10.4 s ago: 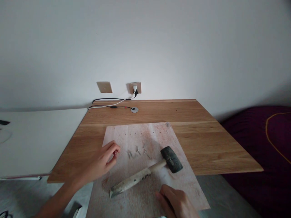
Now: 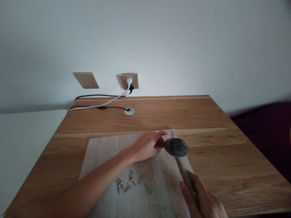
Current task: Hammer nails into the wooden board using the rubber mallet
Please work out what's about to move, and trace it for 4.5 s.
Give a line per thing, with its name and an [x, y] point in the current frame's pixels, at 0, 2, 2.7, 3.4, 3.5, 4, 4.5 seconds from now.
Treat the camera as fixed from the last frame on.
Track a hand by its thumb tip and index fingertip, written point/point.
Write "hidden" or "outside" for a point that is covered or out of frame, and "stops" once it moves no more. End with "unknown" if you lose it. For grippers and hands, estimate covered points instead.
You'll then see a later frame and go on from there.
steel nail: [140, 180] hidden hidden hidden hidden [157, 147] [160, 143]
left hand: [161, 147]/[169, 136] [142, 177]/[145, 182] [151, 146]/[152, 148] [152, 145]/[155, 147] [153, 146]/[156, 147] [155, 147]/[156, 148] [152, 146]/[160, 139]

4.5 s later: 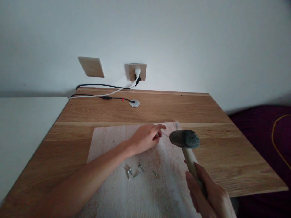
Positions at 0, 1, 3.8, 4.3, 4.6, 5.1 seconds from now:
rubber mallet: [188, 157] [179, 152] hidden hidden hidden [179, 163]
steel nail: [156, 174] [156, 174] hidden [152, 135] [152, 133] [156, 134]
left hand: [157, 136]/[166, 129] [158, 136]/[165, 127] [148, 137]/[151, 138] [152, 137]/[154, 137] [150, 136]/[153, 135] [150, 138]/[156, 130]

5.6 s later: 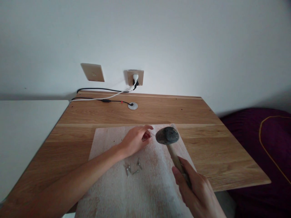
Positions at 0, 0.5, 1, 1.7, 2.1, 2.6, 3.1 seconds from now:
rubber mallet: [173, 153] [167, 151] [166, 151] [167, 150] [168, 150] [167, 150] [169, 151]
right hand: [173, 166]/[171, 164] [167, 162]/[164, 161] [166, 162]/[163, 162] [166, 162]/[164, 160] [167, 163]/[166, 161] [167, 163]/[164, 161] [169, 165]/[167, 161]

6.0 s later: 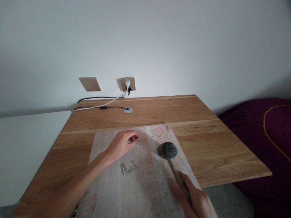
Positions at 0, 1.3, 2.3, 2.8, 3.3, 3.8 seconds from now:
rubber mallet: [173, 167] [162, 161] [152, 148] [150, 150] stops
left hand: [135, 139]/[138, 140] [137, 140]/[137, 140] [137, 141]/[141, 132] stops
right hand: [174, 181]/[172, 176] [164, 175]/[162, 169] [151, 159]/[151, 160] [150, 160]/[150, 159] stops

